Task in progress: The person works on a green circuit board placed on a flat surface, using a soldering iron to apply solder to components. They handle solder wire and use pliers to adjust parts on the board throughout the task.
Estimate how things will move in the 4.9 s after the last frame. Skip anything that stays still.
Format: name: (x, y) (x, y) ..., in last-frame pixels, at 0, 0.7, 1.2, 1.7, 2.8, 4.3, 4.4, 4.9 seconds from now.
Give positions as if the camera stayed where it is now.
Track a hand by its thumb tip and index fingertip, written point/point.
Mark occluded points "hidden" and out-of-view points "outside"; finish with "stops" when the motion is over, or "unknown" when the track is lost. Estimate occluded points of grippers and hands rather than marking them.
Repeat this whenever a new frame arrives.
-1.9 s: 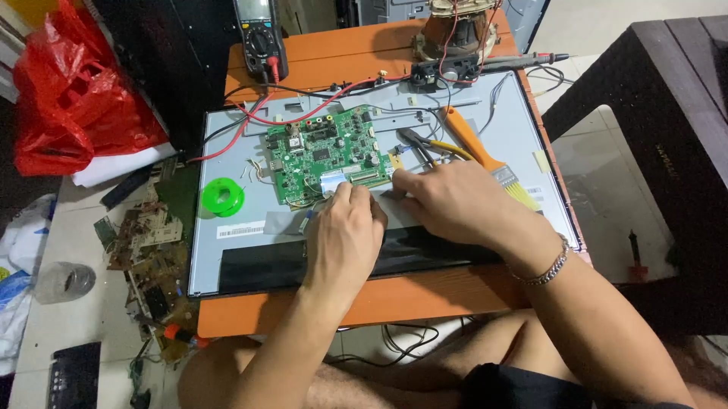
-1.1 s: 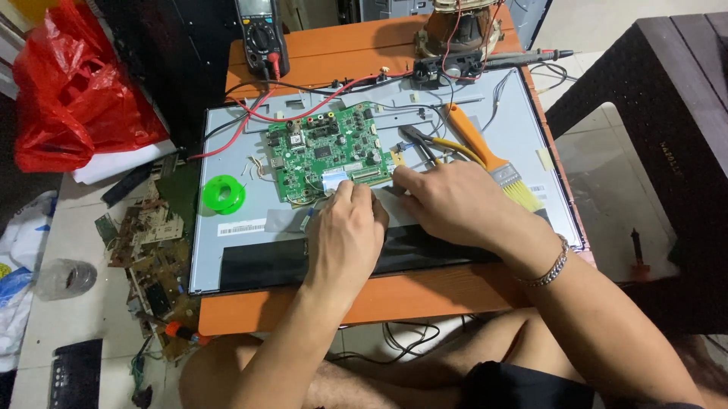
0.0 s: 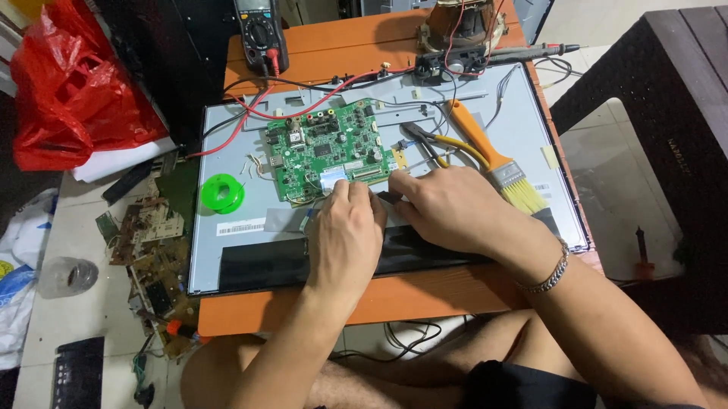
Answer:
flat metal cutter blade: (390, 197) (391, 188) (390, 193) hidden (412, 197) (386, 192) (383, 193) (397, 187)
left hand: (367, 199)/(367, 204) (371, 198)/(368, 205) (370, 202)/(366, 200) (368, 206)/(364, 201) (384, 192)/(383, 198) (369, 198)/(370, 203) (373, 199)/(370, 200) (368, 204)/(369, 203)
right hand: (402, 203)/(406, 197) (406, 194)/(409, 190) (405, 197)/(409, 197) (409, 186)/(412, 189) (399, 186)/(406, 191) (401, 199)/(397, 195) (401, 202)/(400, 194) (406, 180)/(413, 181)

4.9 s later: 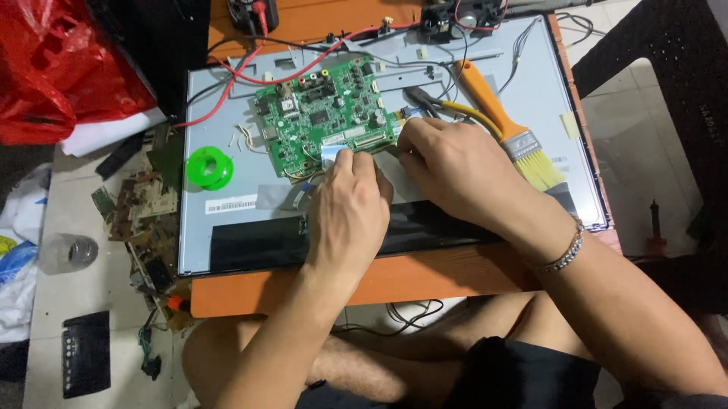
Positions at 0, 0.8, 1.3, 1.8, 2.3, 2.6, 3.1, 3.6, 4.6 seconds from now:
flat metal cutter blade: (398, 162) (427, 151) (405, 160) (418, 164) (407, 164) (393, 162) (404, 163) (407, 161) (410, 124)
left hand: (367, 180)/(368, 179) (369, 165)/(370, 170) (379, 167)/(380, 172) (391, 166)/(395, 145) (378, 159)/(372, 134) (373, 156)/(367, 130) (376, 157)/(375, 143) (378, 161)/(379, 147) (372, 164)/(378, 163)
right hand: (409, 154)/(416, 154) (420, 123)/(411, 114) (399, 152)/(399, 154) (404, 149)/(408, 152) (400, 148)/(405, 150) (381, 163)/(387, 155) (393, 154)/(397, 155) (395, 153)/(399, 154) (410, 148)/(416, 148)

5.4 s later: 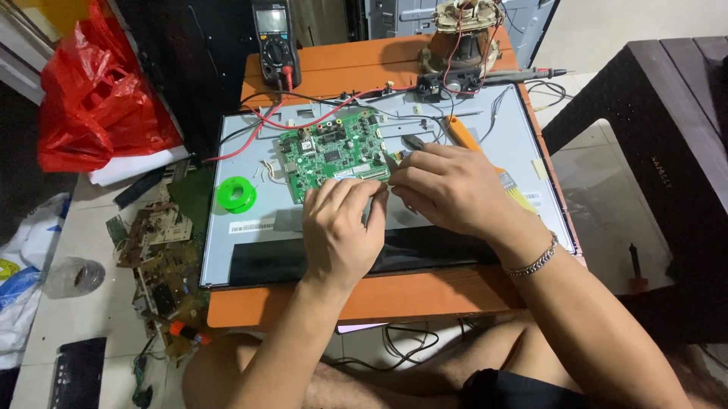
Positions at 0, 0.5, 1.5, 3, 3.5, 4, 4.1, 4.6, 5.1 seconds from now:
flat metal cutter blade: (394, 166) hidden hidden hidden hidden hidden hidden hidden (392, 197)
left hand: (381, 189)/(382, 189) (374, 194)/(378, 192) (375, 204)/(371, 206) (373, 208)/(371, 211) (373, 209)/(370, 212) (373, 207)/(369, 211) (374, 207)/(364, 208) stops
right hand: (395, 183)/(397, 187) (407, 177)/(415, 182) (404, 207)/(398, 198) (405, 206)/(400, 205) (410, 201)/(405, 196) (410, 200)/(398, 181) (411, 182)/(401, 166) (404, 178)/(427, 182) (406, 199)/(402, 194)

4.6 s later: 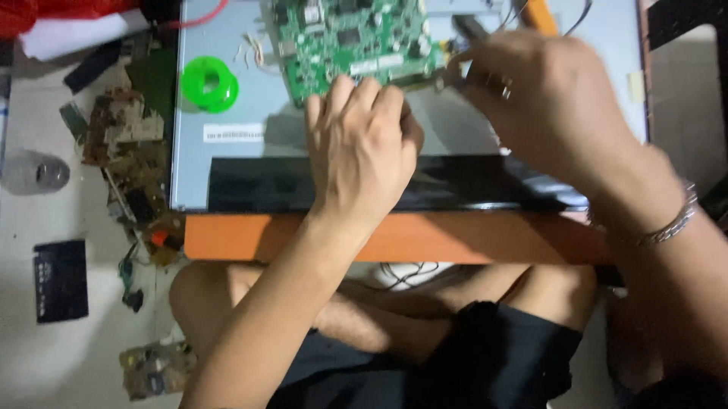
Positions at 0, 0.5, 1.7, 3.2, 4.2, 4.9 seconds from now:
short thin wire strand: hidden hidden hidden (431, 102) (456, 82) (460, 89)
left hand: (400, 116)/(391, 118) (402, 111)/(394, 113) (403, 113)/(403, 114) (416, 111)/(424, 106) (448, 87)/(449, 87) (440, 89)/(449, 87)
right hand: (453, 78)/(486, 88) (452, 110)/(446, 103) (449, 119)/(456, 125) (444, 104)/(444, 100) (469, 81)/(458, 77) (482, 78)/(471, 80)

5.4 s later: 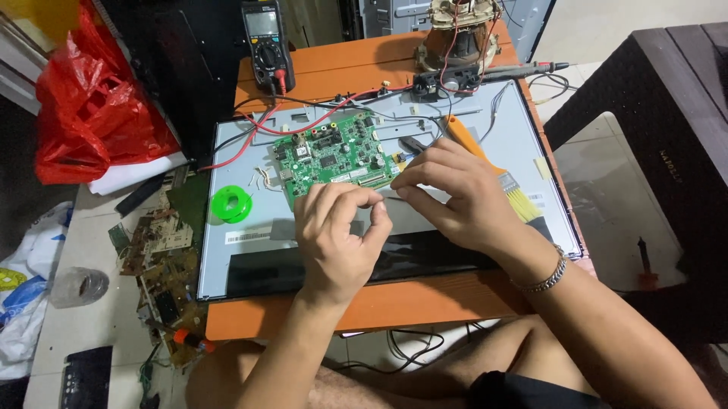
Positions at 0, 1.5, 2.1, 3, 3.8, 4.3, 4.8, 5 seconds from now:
left hand: (374, 200)/(378, 203) (367, 216)/(367, 214) (366, 217)/(366, 216) (366, 218)/(368, 216) (371, 213)/(375, 208) (390, 195)/(391, 187) (393, 210)/(385, 191) (398, 214)/(376, 202)
right hand: (397, 186)/(395, 191) (419, 209)/(427, 211) (411, 212)/(421, 214) (413, 212)/(421, 218) (399, 204)/(401, 201) (394, 198)/(399, 202) (397, 197)/(377, 191) (399, 204)/(387, 205)

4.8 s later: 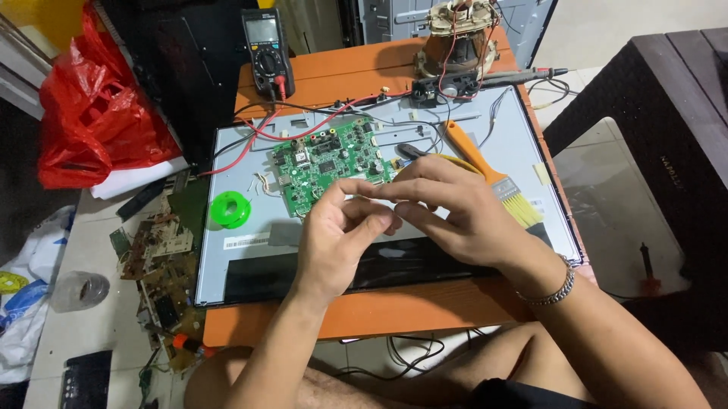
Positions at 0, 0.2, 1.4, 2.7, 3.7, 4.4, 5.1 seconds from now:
left hand: (390, 216)/(382, 197) (395, 220)/(373, 208) (388, 205)/(389, 201) (382, 207)/(383, 211) (370, 219)/(370, 225) stops
right hand: (394, 203)/(373, 197) (396, 210)/(383, 211) (406, 192)/(408, 192) (405, 196)/(407, 194) (433, 215)/(442, 210) (430, 216)/(439, 208) (419, 215)/(423, 210)

